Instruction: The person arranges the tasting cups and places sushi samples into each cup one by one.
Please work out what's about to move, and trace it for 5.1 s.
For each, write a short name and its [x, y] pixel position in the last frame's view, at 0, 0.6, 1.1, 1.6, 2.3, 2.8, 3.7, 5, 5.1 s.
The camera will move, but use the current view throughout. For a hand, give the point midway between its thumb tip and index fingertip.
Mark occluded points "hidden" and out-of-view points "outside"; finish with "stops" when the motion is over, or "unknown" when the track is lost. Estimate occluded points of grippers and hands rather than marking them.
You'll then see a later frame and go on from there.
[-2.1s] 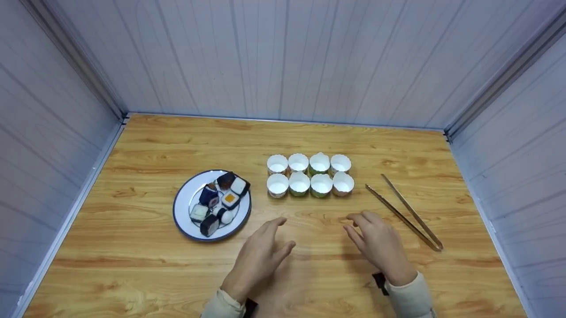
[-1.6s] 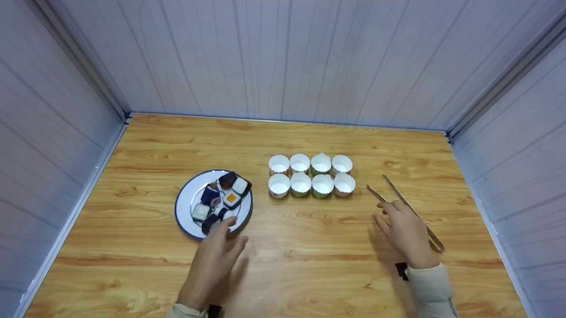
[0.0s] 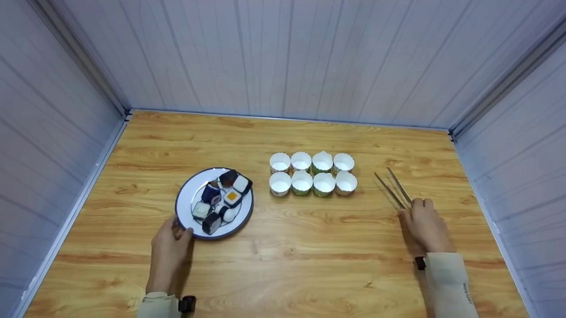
metal tongs: [403, 201] [374, 188] [323, 196] [292, 205] [276, 204] [272, 200] [307, 178] [305, 180] [302, 183]
black sushi roll with white top: [242, 185] [242, 185] [242, 185] [242, 185] [242, 185] [241, 182] [280, 158] [281, 164] [281, 164]
right hand: [404, 207] [376, 195] [326, 203] [292, 211] [276, 211] [279, 210] [312, 188] [310, 190] [308, 192]

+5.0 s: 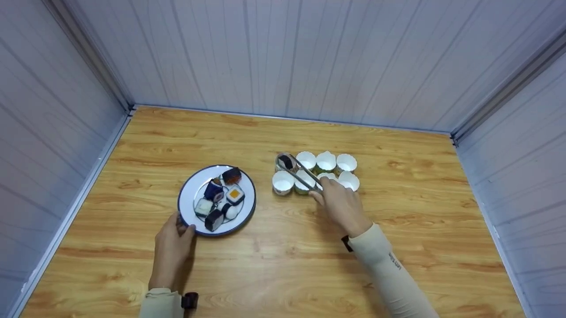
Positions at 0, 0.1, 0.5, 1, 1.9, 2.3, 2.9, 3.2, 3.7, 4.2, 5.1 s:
metal tongs: [309, 179] [306, 182] [293, 197] [277, 210] [264, 211] [264, 209] [298, 193] [319, 179] [330, 178] [330, 178] [325, 182]
square sushi roll with orange center: [234, 194] [234, 194] [234, 194] [234, 194] [234, 194] [234, 193] [264, 173] [290, 159] [307, 158] stops
right hand: [313, 189] [311, 192] [298, 202] [281, 214] [268, 216] [270, 213] [298, 198] [319, 185] [331, 183] [332, 185] [324, 186]

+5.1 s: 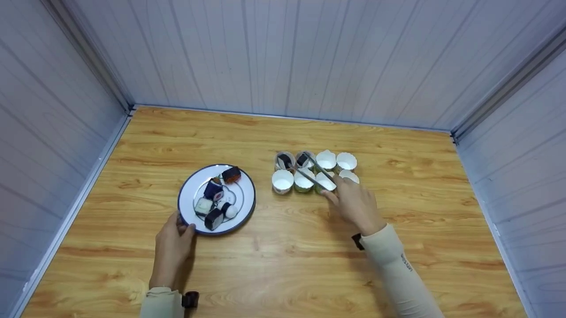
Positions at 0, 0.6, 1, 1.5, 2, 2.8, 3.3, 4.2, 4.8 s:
metal tongs: [325, 180] [286, 206] [270, 220] [262, 224] [262, 223] [287, 208] [335, 183] [353, 182] [353, 181]
white nigiri with seaweed band: [229, 210] [229, 210] [229, 210] [230, 210] [229, 210] [253, 187] [305, 159] [326, 161] [326, 162]
right hand: [323, 185] [290, 209] [274, 224] [269, 229] [269, 228] [293, 211] [338, 193] [353, 190] [354, 188]

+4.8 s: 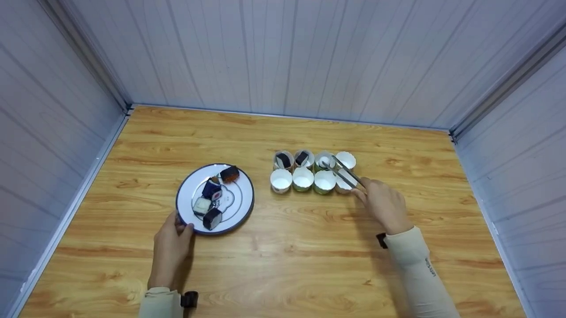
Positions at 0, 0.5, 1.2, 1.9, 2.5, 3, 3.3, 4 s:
metal tongs: [352, 180] [336, 183] [296, 195] [265, 182] [258, 182] [263, 188] [273, 189] [326, 178]
seaweed-wrapped sushi with red roe: [229, 175] [229, 175] [229, 175] [229, 175] [230, 177] [234, 182] [242, 179] [297, 161]
right hand: [352, 187] [337, 189] [299, 199] [270, 188] [263, 186] [271, 195] [280, 194] [329, 183]

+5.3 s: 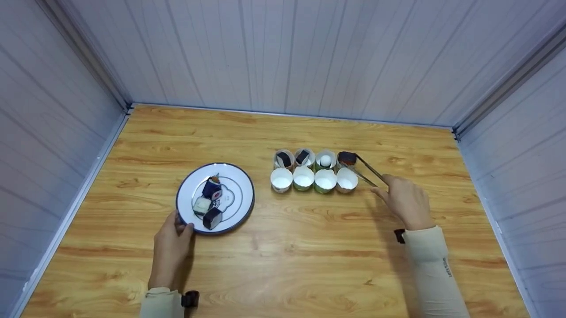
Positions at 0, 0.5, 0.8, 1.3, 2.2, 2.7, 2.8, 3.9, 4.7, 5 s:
metal tongs: [371, 178] [371, 177] [359, 180] [319, 194] [256, 227] [247, 229] [247, 229] [290, 203] [309, 195] [308, 195]
black sushi roll with grayish end: [212, 217] [212, 217] [212, 217] [212, 217] [212, 217] [212, 218] [212, 218] [255, 184] [280, 177] [281, 178]
right hand: [373, 185] [372, 183] [357, 185] [322, 198] [259, 231] [251, 236] [251, 236] [290, 207] [309, 200] [310, 202]

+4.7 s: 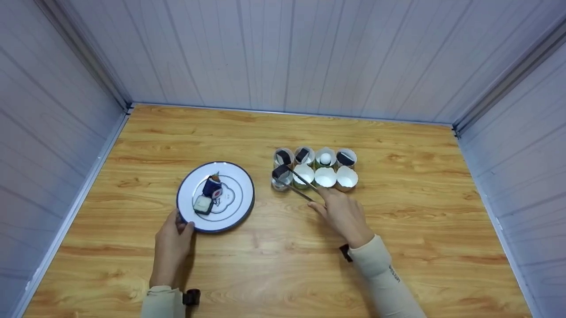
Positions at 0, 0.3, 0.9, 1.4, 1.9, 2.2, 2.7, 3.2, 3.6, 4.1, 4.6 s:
metal tongs: [309, 193] [308, 193] [305, 193] [277, 208] [239, 216] [235, 215] [236, 215] [252, 211] [287, 200] [324, 191] [331, 192]
square sushi roll with pale green center: [203, 205] [203, 205] [203, 205] [203, 205] [203, 205] [203, 205] [204, 204] [217, 198] [254, 180] [295, 169] [304, 172]
right hand: [309, 198] [310, 199] [306, 197] [278, 210] [247, 222] [244, 222] [243, 221] [258, 215] [291, 203] [326, 196] [333, 198]

